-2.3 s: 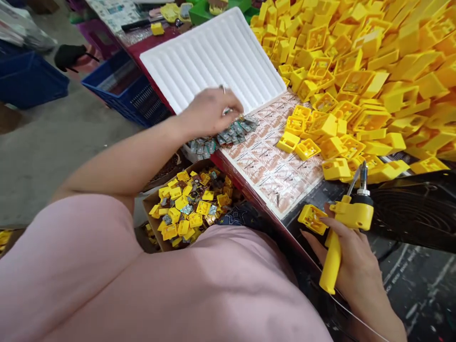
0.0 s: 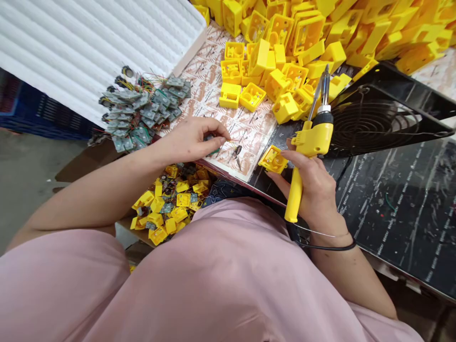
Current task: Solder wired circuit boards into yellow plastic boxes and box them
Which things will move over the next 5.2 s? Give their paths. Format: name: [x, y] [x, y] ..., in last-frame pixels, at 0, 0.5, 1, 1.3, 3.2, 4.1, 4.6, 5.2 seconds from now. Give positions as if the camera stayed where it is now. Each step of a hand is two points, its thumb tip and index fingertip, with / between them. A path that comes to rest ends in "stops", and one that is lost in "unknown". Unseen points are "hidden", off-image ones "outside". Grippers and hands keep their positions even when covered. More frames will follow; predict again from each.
yellow soldering gun: [311, 142] [322, 167] [358, 194] [340, 197] [303, 201] [327, 196] [331, 188] [309, 204]
yellow plastic box: [273, 160] [258, 166] stops
wired green circuit board: [212, 144] [222, 144] [224, 146] [235, 149] hidden hidden hidden hidden
left hand: [224, 141]/[229, 144] [237, 149]/[239, 150] [233, 147]/[234, 149] [247, 155]/[247, 155] [262, 156]/[256, 159] [260, 158]/[255, 159] [261, 152]/[264, 151] [248, 163]/[243, 164]
right hand: [269, 173]/[276, 154] [281, 184]/[288, 179] [354, 213]/[379, 174] [340, 202]/[371, 184] [299, 211]/[307, 218] [313, 213]/[328, 206] [311, 213]/[354, 187] [313, 221]/[317, 213]

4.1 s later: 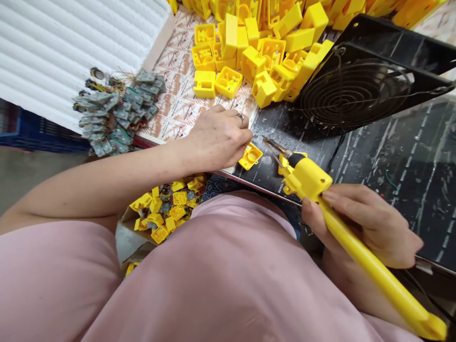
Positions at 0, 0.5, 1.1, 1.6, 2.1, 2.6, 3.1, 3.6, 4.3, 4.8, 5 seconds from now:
yellow soldering gun: [308, 181] [307, 171] [290, 190] [282, 187] [292, 188] [340, 157] [311, 142] [298, 142] [308, 140] [303, 130] [283, 121]
yellow plastic box: [291, 161] [291, 161] [291, 161] [291, 161] [291, 161] [291, 161] [268, 161] [264, 159] [263, 161] [261, 161] [252, 162]
yellow plastic box: [204, 84] [204, 84] [204, 84] [204, 84] [204, 84] [204, 84] [208, 85] [235, 142] [243, 151] stops
wired green circuit board: hidden hidden hidden hidden hidden hidden hidden hidden hidden [75, 42] [159, 92]
left hand: [243, 147]/[239, 149] [241, 141]/[247, 139] [230, 154]/[227, 155] [229, 155]/[226, 156] [231, 154]/[227, 155] [240, 164]/[252, 144] [213, 95]/[215, 72] [227, 123]/[229, 126] [121, 51]/[132, 67] [41, 30]/[58, 31] [115, 75]/[130, 76]
right hand: [296, 200]/[307, 191] [291, 200]/[327, 166] [296, 208]/[297, 199] [285, 202]/[291, 205] [306, 217]/[305, 214] [298, 183]/[295, 172] [270, 171]/[274, 158] [267, 170]/[268, 153] [270, 171]/[276, 144] [268, 162]/[271, 135] [258, 157]/[255, 134]

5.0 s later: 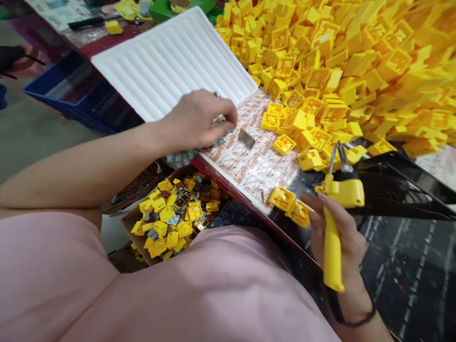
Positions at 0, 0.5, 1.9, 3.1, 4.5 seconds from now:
yellow soldering gun: [341, 195] [346, 198] [365, 255] [328, 235] [326, 245]
yellow plastic box: [300, 213] hidden [319, 217] stops
wired green circuit board: [246, 139] [290, 211] hidden hidden hidden
left hand: [229, 123]/[231, 123] [293, 207]/[294, 191] [277, 188]/[274, 188] [276, 188]/[270, 187] [270, 194]/[265, 195]
right hand: [306, 211]/[314, 195] [298, 213]/[322, 213] [373, 268]/[407, 258] [326, 246]/[330, 259] [334, 265]/[331, 265]

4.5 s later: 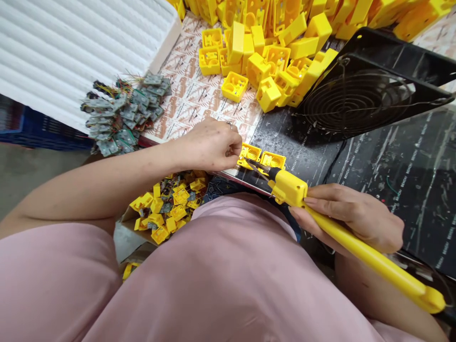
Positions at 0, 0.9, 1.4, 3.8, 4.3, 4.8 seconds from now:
yellow soldering gun: [289, 189] [295, 189] [291, 190] [299, 146] [292, 137] [303, 158]
yellow plastic box: [272, 162] [272, 162] [272, 162] [259, 166] [247, 160] [244, 164]
wired green circuit board: hidden hidden hidden [139, 55] [214, 85] hidden
left hand: [232, 155]/[229, 158] [233, 156]/[230, 155] [232, 156]/[230, 156] [141, 65]/[149, 72] [203, 103]/[206, 98] [224, 138]/[215, 134]
right hand: [296, 208]/[296, 208] [296, 208]/[301, 213] [293, 206]/[300, 212] [268, 176]/[269, 159] [256, 175]/[259, 154] [270, 182]/[270, 176]

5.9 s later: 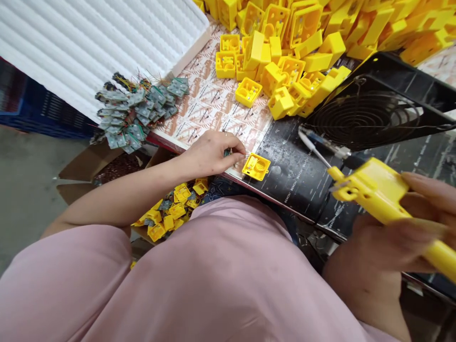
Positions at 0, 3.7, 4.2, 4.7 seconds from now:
yellow soldering gun: hidden hidden [342, 174] [305, 139]
yellow plastic box: [248, 91] [253, 92] [254, 120] [264, 141]
left hand: [240, 155]/[243, 158] [255, 108]/[253, 94] [252, 129]/[262, 111] [189, 92]/[190, 90]

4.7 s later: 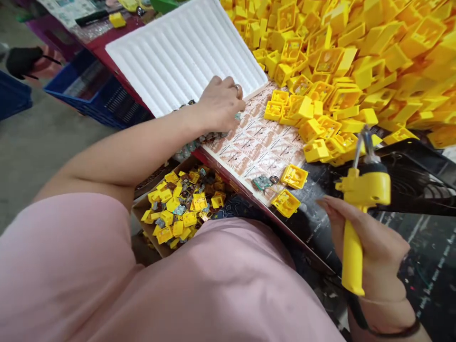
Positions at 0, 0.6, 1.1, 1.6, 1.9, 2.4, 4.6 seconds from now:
yellow soldering gun: [340, 187] [311, 154] [310, 153] [351, 182] [360, 210] [378, 228] [343, 230]
yellow plastic box: [294, 177] [291, 177] [290, 177] [297, 186] stops
wired green circuit board: hidden [233, 122] [245, 138] [258, 155] [256, 156] [270, 163] hidden
left hand: [240, 124]/[240, 122] [231, 128]/[228, 122] unknown

